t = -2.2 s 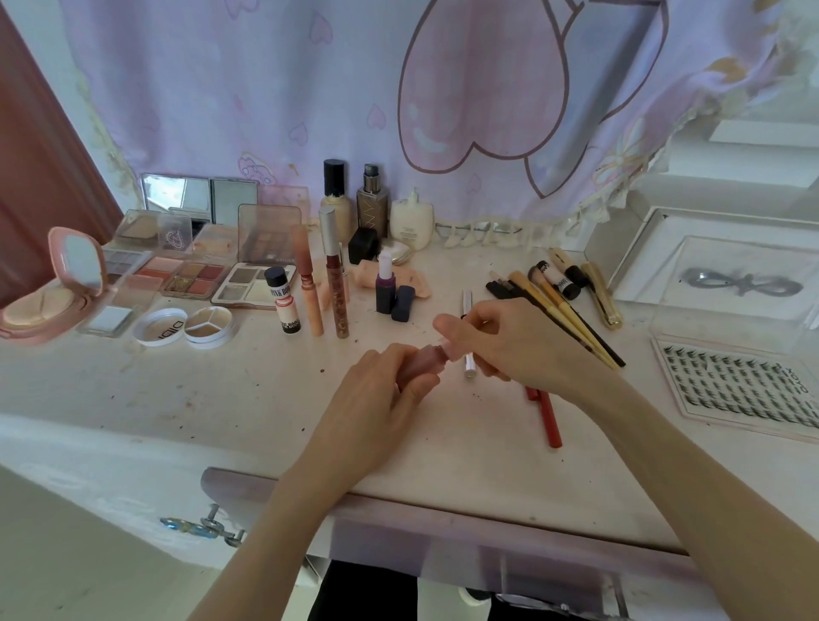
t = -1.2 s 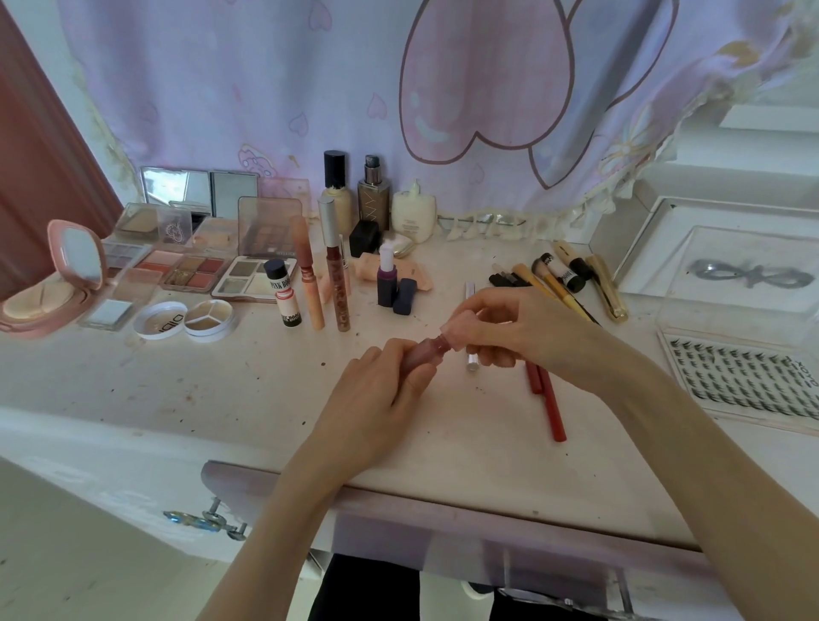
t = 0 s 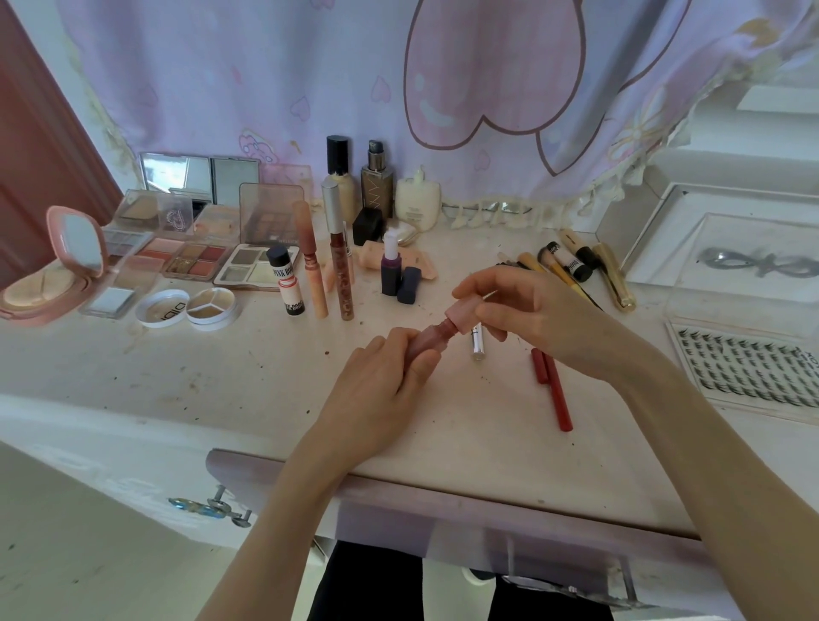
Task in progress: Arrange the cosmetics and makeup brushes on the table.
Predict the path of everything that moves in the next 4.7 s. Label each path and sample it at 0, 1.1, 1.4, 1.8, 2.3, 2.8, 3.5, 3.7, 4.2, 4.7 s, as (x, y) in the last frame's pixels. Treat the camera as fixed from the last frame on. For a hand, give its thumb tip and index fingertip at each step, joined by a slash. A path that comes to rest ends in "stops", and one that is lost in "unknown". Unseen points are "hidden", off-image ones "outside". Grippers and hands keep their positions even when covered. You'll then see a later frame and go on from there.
pink lip gloss bottle with pale pink cap: (442, 332) (439, 328) (438, 326) (400, 299) (395, 284) (379, 287) stops
cream tube with red band and black ends: (569, 261) (569, 261) (569, 261) (569, 261) (569, 261) (569, 261) (569, 261) (569, 261) (572, 256) (562, 242)
left hand: (431, 347)/(426, 344) (431, 346)/(426, 346) (428, 343)/(426, 340) (388, 320)/(394, 299) (365, 328)/(369, 292) (342, 363)/(325, 312) (356, 374)/(355, 335) (425, 371)/(425, 331) (484, 364)/(449, 300) (479, 340)/(451, 283)
right hand: (472, 306)/(450, 297) (461, 275)/(458, 299) (459, 268)/(457, 296) (441, 282)/(428, 295) (393, 301)/(387, 296) (378, 306)/(376, 293) (417, 302)/(419, 286) (515, 280)/(507, 277) (576, 262)/(598, 281) (570, 251)/(567, 261)

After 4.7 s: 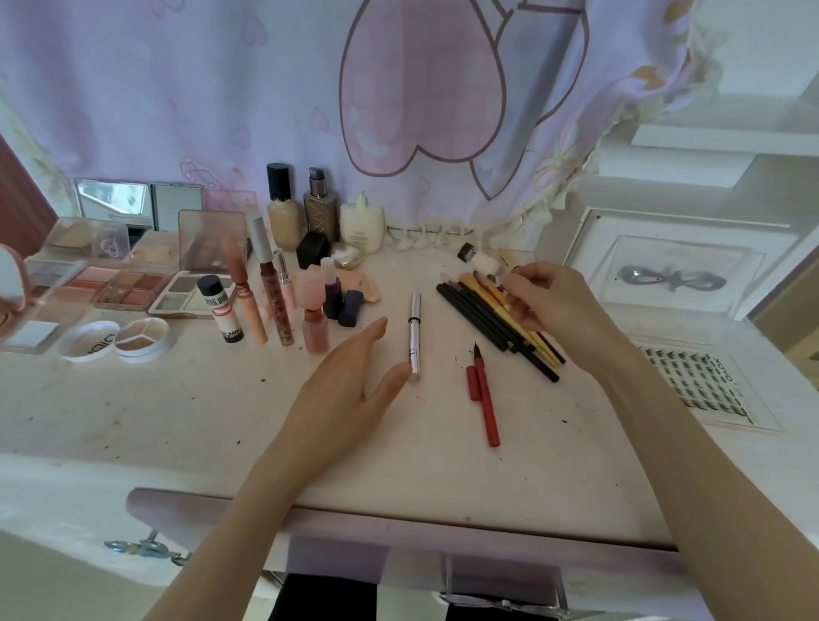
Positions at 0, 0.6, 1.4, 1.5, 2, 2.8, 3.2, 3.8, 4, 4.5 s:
cream tube with red band and black ends: (488, 265) (398, 360) (393, 352) (393, 353) (387, 353) (377, 346) (375, 341) (364, 323) (369, 313) (344, 320)
left hand: (408, 363)/(387, 307) (380, 350)/(382, 347) (390, 361)/(384, 372) (388, 353)/(383, 375) (382, 351)/(383, 377) (376, 353)/(381, 368) (370, 344)/(380, 359) (363, 343)/(376, 336) (358, 355)/(362, 334) (356, 410)/(366, 358)
right hand: (497, 273)/(496, 282) (420, 343)/(420, 368) (413, 331)/(408, 324) (403, 323)/(414, 340) (398, 329)/(400, 330) (403, 304)/(408, 309) (404, 306)/(396, 299) (364, 333)/(364, 317) (370, 319)/(372, 312) (350, 325)/(350, 319)

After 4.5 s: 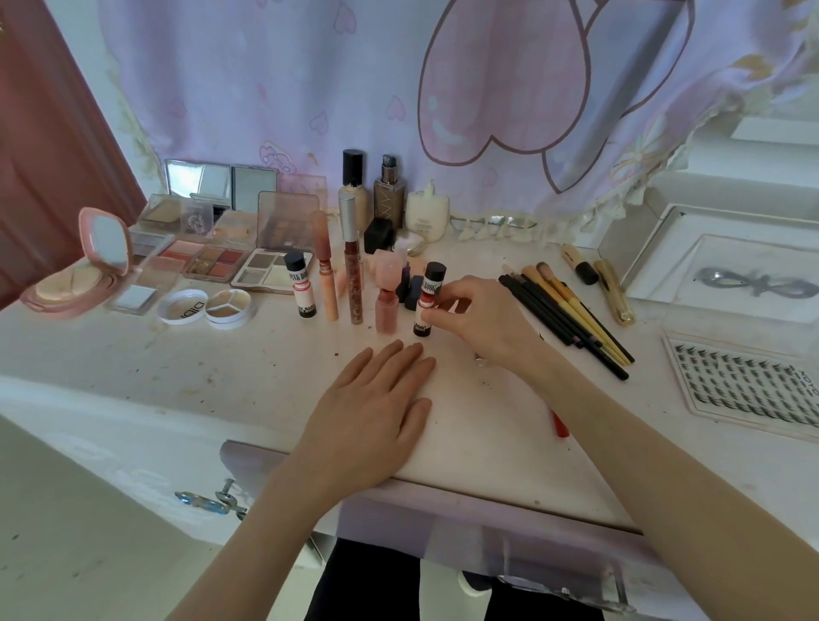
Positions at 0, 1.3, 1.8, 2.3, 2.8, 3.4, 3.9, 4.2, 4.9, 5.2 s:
gold mascara tube: (614, 292) (616, 285) (610, 263) (575, 348) (558, 356) (586, 367) (596, 361) (605, 358) (594, 348) (583, 348)
left hand: (428, 388)/(436, 340) (472, 381)/(487, 338) (470, 377)/(481, 353) (556, 352)/(524, 337) (487, 304)/(489, 379) (533, 367)/(512, 368) (503, 327)/(467, 368) (485, 283)/(458, 322) (508, 263)/(530, 270) (506, 266)/(525, 271)
right hand: (420, 308)/(419, 302) (611, 296)/(624, 294) (619, 266)/(606, 271) (581, 294)/(574, 334) (569, 330)/(550, 324) (570, 365)/(557, 352) (571, 379)/(569, 351) (588, 373)/(558, 374) (535, 377)/(518, 366) (525, 376)/(514, 364)

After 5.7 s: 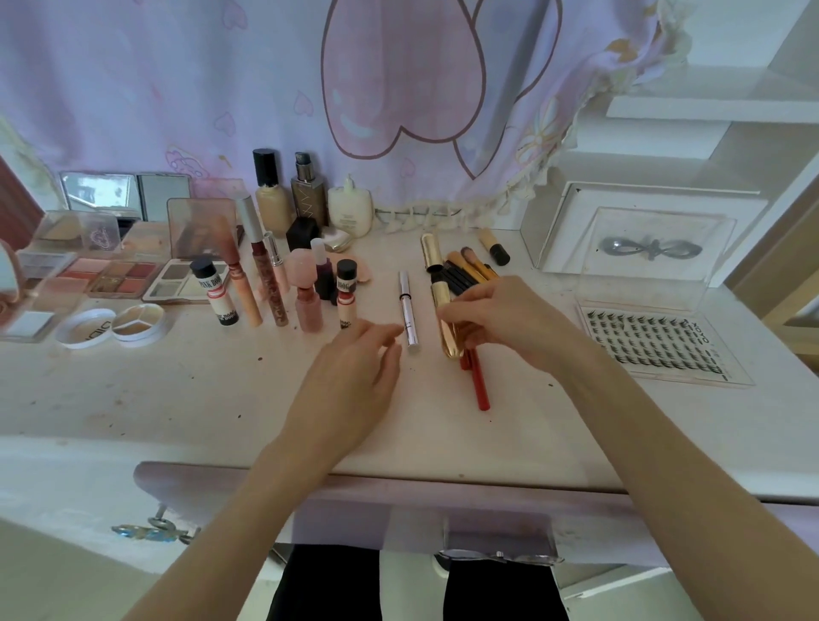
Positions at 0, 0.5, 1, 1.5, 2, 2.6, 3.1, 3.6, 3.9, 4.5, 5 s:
gold mascara tube: (442, 297) (403, 304) stops
beige concealer tube with black cap: (493, 246) (493, 246) (493, 246) (490, 242) (476, 261) (376, 365) (347, 358) (376, 361) (386, 355) (393, 357) (389, 342)
left hand: (396, 342)/(404, 318) (402, 370)/(392, 316) (402, 373)/(393, 317) (402, 369)/(392, 315) (400, 366)/(395, 319) (350, 347)/(348, 385) (312, 322)/(343, 394) (356, 335)/(373, 387) (391, 375)/(386, 376) (400, 382)/(393, 383) (388, 377)/(392, 362)
right hand: (431, 315)/(435, 321) (415, 315)/(432, 316) (430, 275)/(446, 294) (501, 250)/(503, 259) (485, 256)/(484, 259) (377, 322)/(405, 375) (362, 329)/(366, 357) (377, 327)/(385, 344) (374, 316)/(401, 340) (388, 323)/(389, 311) (409, 309)/(399, 282)

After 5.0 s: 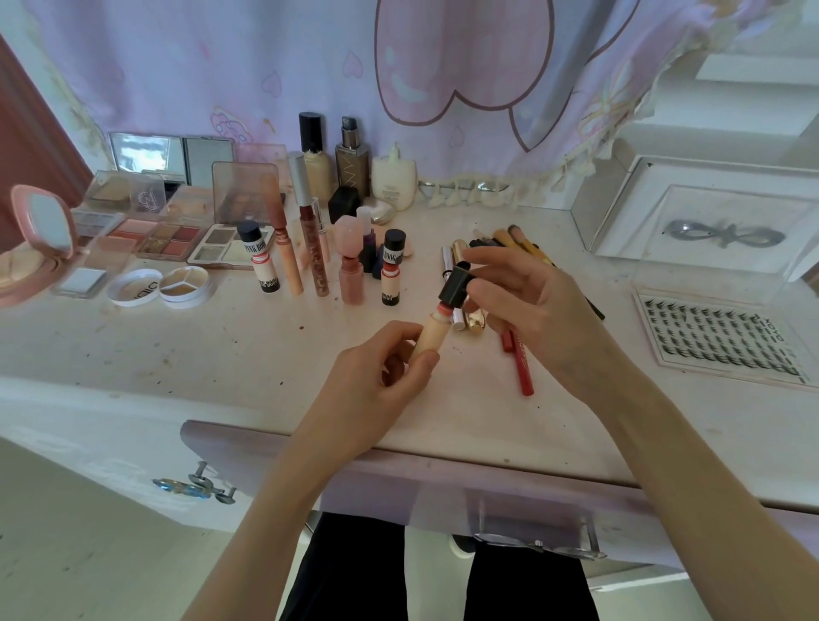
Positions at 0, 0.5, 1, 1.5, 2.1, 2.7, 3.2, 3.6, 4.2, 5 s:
beige concealer tube with black cap: (442, 316) (437, 300) (420, 271) stops
bunch of yellow-handled makeup brushes: (530, 247) (530, 247) (530, 247) (530, 247) (530, 247) (573, 263) (593, 226) (511, 261) (231, 361) (268, 335)
left hand: (436, 354)/(440, 339) (420, 341)/(426, 317) (403, 359)/(378, 301) (403, 358)/(378, 303) (418, 349)/(421, 326) (415, 350)/(421, 326) (449, 319)/(464, 306) (491, 239)/(488, 259) (238, 340)/(240, 356) (243, 378)/(250, 355)
right hand: (463, 284)/(454, 254) (421, 313)/(424, 292) (412, 282)/(414, 273) (417, 281)/(416, 268) (545, 257)/(555, 247) (553, 275)/(568, 277) (565, 244)/(565, 260) (483, 295)/(481, 318) (265, 356)/(266, 389) (274, 335)/(293, 341)

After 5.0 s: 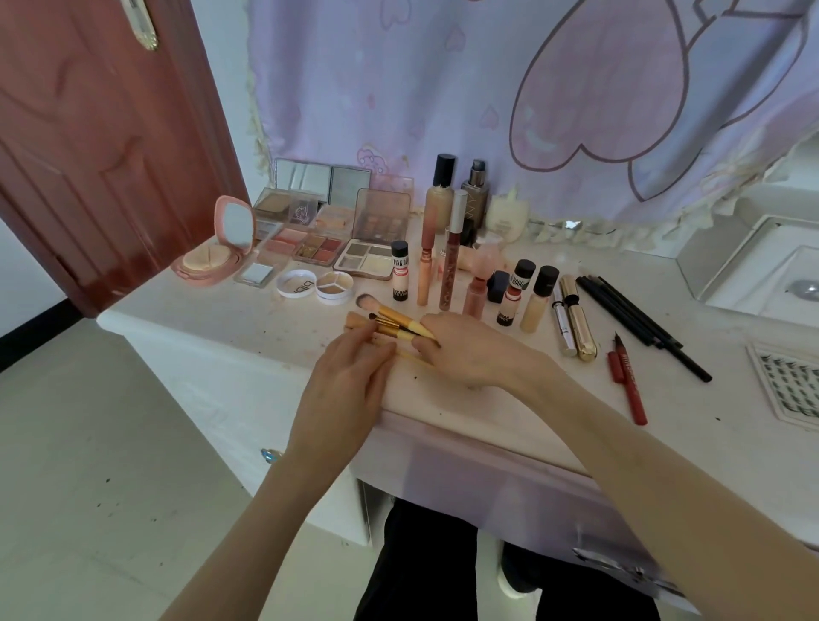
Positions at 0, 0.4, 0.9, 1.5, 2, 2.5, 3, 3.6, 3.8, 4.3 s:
bunch of black makeup pencils: (633, 319) (633, 319) (633, 319) (633, 319) (633, 319) (668, 303) (806, 295) outside outside (732, 280)
left hand: (382, 368)/(387, 350) (404, 371)/(410, 338) (408, 375)/(414, 328) (462, 376)/(465, 345) (678, 412)/(676, 350) (681, 392)/(668, 338) (739, 381)/(719, 334) (775, 358)/(772, 317) (726, 261)/(725, 243) (654, 191)/(658, 203)
right hand: (409, 336)/(424, 344) (414, 330)/(426, 337) (434, 326)/(409, 318) (507, 353)/(483, 345) (652, 315)/(649, 302) (658, 312)/(658, 309) (762, 282)/(752, 302) outside (774, 289)/(757, 296) (687, 277)/(667, 273)

